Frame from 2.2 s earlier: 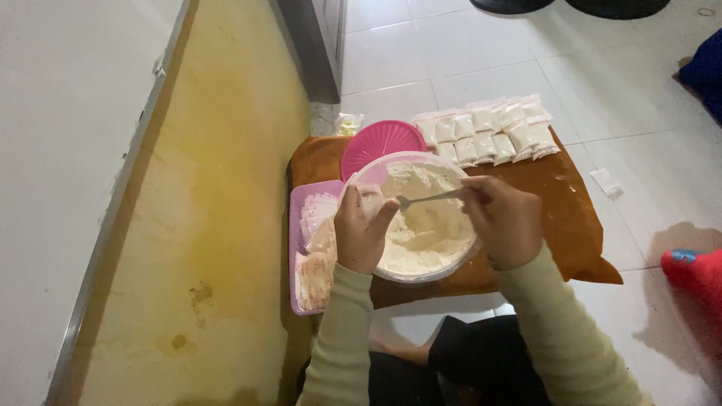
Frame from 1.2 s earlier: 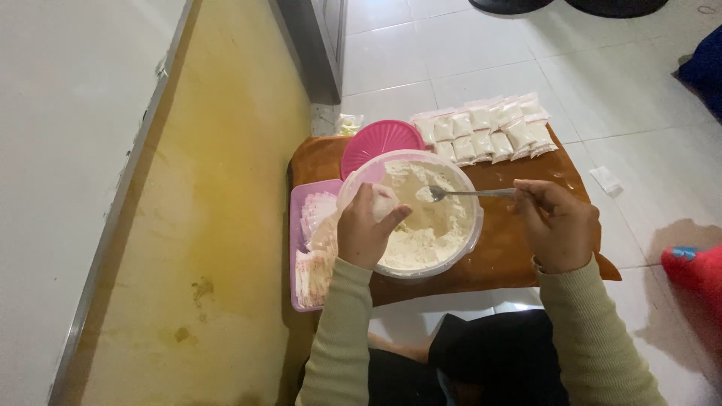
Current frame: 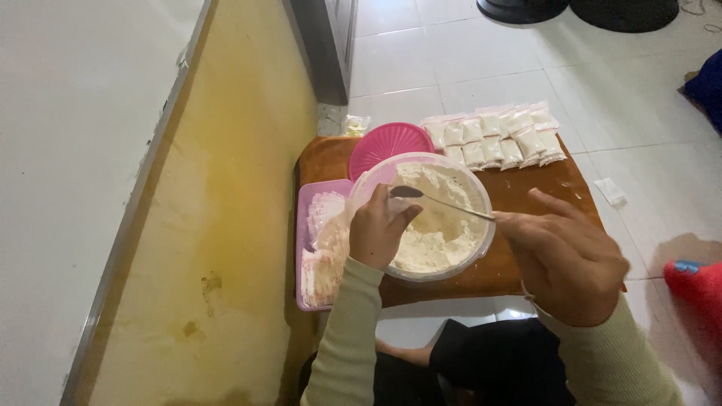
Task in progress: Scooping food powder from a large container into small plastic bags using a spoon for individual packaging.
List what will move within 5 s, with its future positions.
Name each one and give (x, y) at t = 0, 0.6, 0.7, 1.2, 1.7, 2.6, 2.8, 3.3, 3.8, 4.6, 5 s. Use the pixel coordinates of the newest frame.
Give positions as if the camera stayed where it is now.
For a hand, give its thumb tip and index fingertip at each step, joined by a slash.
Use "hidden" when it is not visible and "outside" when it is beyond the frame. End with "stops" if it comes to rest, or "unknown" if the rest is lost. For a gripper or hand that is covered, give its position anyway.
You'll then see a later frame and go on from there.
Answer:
long metal spoon: (446, 204) (426, 199) (422, 199) (420, 199) (424, 197) (487, 178) (477, 182) (435, 208) (467, 176) (426, 195) (424, 198)
small clear plastic bag: (396, 206) (380, 200) (380, 200) (380, 201) (379, 202) (407, 210) (407, 210) (401, 208) (391, 199) (386, 199) (385, 202)
left hand: (420, 207)/(398, 198) (412, 198)/(385, 193) (410, 198)/(383, 194) (410, 199)/(385, 198) (411, 199)/(384, 200) (429, 222)/(400, 206) (431, 221)/(400, 199) (434, 220)/(403, 206) (410, 198)/(395, 197) (418, 200)/(387, 198) (418, 199)/(389, 197)
right hand: (504, 221)/(498, 224) (433, 194)/(439, 194) (430, 192)/(434, 192) (429, 197)/(433, 195) (438, 193)/(436, 192) (548, 163)/(546, 157) (534, 167)/(532, 159) (469, 217)/(467, 207) (523, 180)/(529, 173) (437, 192)/(439, 192) (438, 196)/(434, 193)

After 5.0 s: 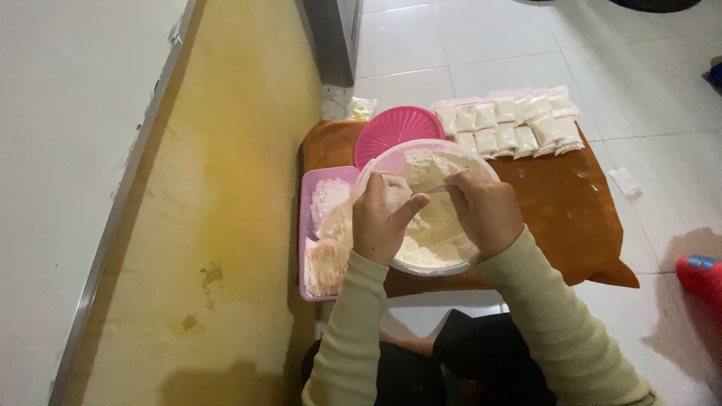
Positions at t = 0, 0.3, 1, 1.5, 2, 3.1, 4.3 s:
long metal spoon: (437, 189) (433, 188) (438, 189) (440, 186) (493, 189) (484, 184) (444, 195)
small clear plastic bag: (396, 194) (395, 193) (396, 194) (397, 194) (398, 195) (414, 196) (399, 194)
left hand: (432, 193)/(399, 189) (432, 194)/(399, 192) (433, 194)/(398, 190) (433, 195)/(399, 191) (429, 200)/(401, 189) (439, 210)/(403, 182) (428, 196)/(399, 190)
right hand: (451, 188)/(447, 184) (451, 186)/(444, 182) (453, 186)/(448, 184) (462, 181)/(456, 181) (539, 192)/(542, 180) (549, 183)/(550, 172) (459, 189)/(460, 189)

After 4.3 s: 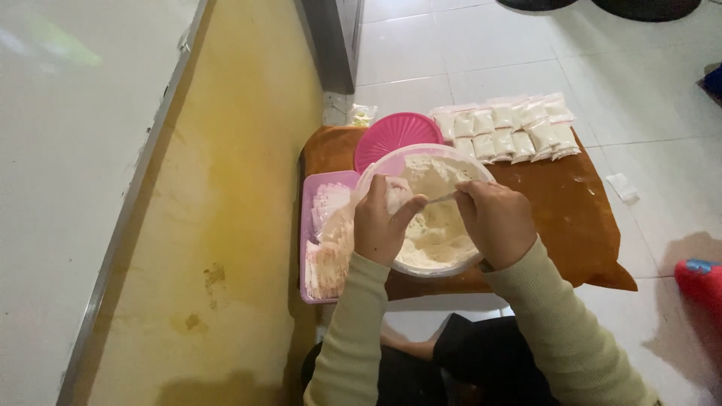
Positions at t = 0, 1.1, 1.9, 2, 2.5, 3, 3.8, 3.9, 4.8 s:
long metal spoon: (442, 197) (442, 197) (449, 195) (453, 191) (500, 179) (449, 209) (444, 199) (437, 198) (434, 193)
small clear plastic bag: (398, 196) (397, 197) (397, 197) (398, 196) (414, 201) (411, 202) (397, 195) stops
left hand: (427, 198)/(399, 193) (427, 198)/(397, 194) (427, 197)/(397, 194) (426, 197)/(397, 192) (435, 212)/(404, 189) (440, 214)/(408, 195) (419, 189)/(405, 193) (420, 194)/(399, 195) (430, 194)/(398, 197)
right hand: (456, 192)/(458, 191) (460, 195)/(460, 190) (471, 190)/(473, 187) (488, 185)/(490, 180) (562, 175)/(563, 163) (489, 217)/(495, 215) (464, 193)/(462, 188) (452, 190)/(452, 189) (447, 194)/(448, 193)

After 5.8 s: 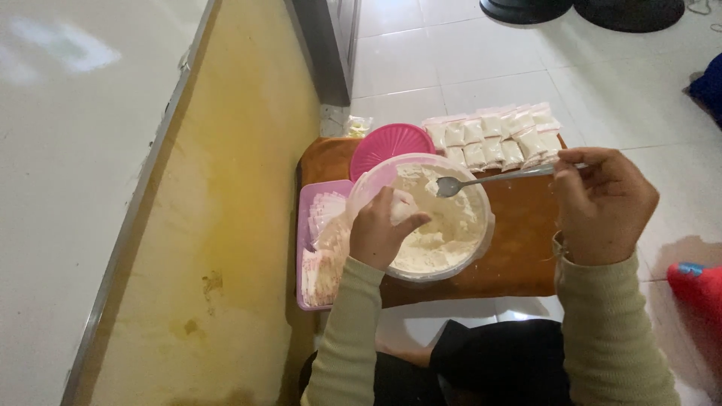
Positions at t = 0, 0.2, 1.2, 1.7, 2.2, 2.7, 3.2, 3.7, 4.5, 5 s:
long metal spoon: (496, 177) (488, 180) (435, 213) (439, 204) (426, 200) (427, 198) (450, 189) (476, 181) (439, 214) (457, 197)
left hand: (431, 217)/(402, 204) (436, 223)/(403, 201) (425, 214)/(405, 199) (412, 198)/(400, 199) (421, 204)/(393, 199) (421, 205)/(394, 203) (423, 202)/(395, 200) (435, 220)/(398, 192) (434, 228)/(400, 195) (422, 207)/(404, 192)
right hand: (564, 166)/(565, 159) (553, 167)/(554, 159) (483, 240)/(480, 242) (459, 195)/(457, 193) (436, 197)/(439, 195) (440, 196)/(443, 196) (494, 183)/(492, 176) (537, 173)/(541, 162) (483, 215)/(488, 217) (523, 212)/(525, 227)

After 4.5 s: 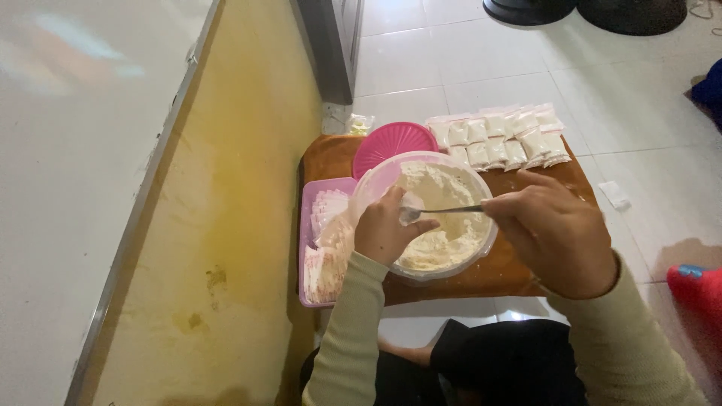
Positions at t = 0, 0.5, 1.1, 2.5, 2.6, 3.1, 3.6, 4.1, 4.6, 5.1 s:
long metal spoon: (444, 210) (463, 193) (438, 201) (421, 219) (420, 221) (423, 217) (426, 214) (426, 223) (431, 223) (423, 219)
small clear plastic bag: (410, 209) (404, 205) (408, 203) (403, 205) (403, 203) (400, 208) (399, 213) (399, 211) (397, 216) (398, 218)
left hand: (437, 226)/(403, 193) (426, 204)/(408, 190) (429, 202)/(409, 200) (427, 208)/(398, 198) (425, 208)/(400, 200) (419, 210)/(396, 207) (418, 215)/(395, 217) (422, 210)/(394, 207) (423, 219)/(397, 213) (431, 218)/(400, 218)
right hand: (488, 212)/(493, 214) (528, 208)/(530, 223) (447, 190)/(448, 192) (438, 210)/(434, 199) (439, 209)/(436, 199) (446, 208)/(441, 199) (443, 210)/(439, 206) (451, 206)/(449, 206) (459, 209)/(452, 205) (445, 209)/(439, 209)

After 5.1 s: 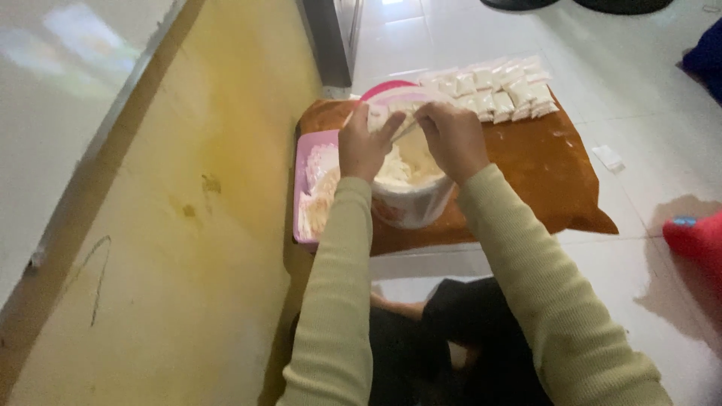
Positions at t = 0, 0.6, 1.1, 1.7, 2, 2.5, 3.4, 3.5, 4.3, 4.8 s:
long metal spoon: (405, 131) (411, 131) (407, 134) (410, 128) (405, 136) (427, 114) (427, 101) (419, 103) (421, 112) (411, 130)
small clear plastic bag: (378, 117) (376, 113) (375, 114) (375, 113) (378, 115) (374, 113) (392, 126) (391, 126) (380, 113) (377, 114)
left hand: (408, 108)/(382, 124) (401, 107)/(379, 119) (398, 105)/(380, 118) (398, 102)/(380, 120) (403, 107)/(380, 126) (405, 104)/(378, 124) (424, 132)/(385, 113) (423, 131)/(384, 111) (414, 113)/(378, 127) (410, 114)/(377, 120)
right hand: (426, 118)/(421, 119) (429, 122)/(431, 117) (425, 126)/(423, 121) (430, 119)/(428, 116) (420, 132)/(419, 125) (465, 104)/(460, 95) (470, 85)/(471, 74) (457, 88)/(462, 89) (439, 98)/(434, 98) (426, 120)/(424, 119)

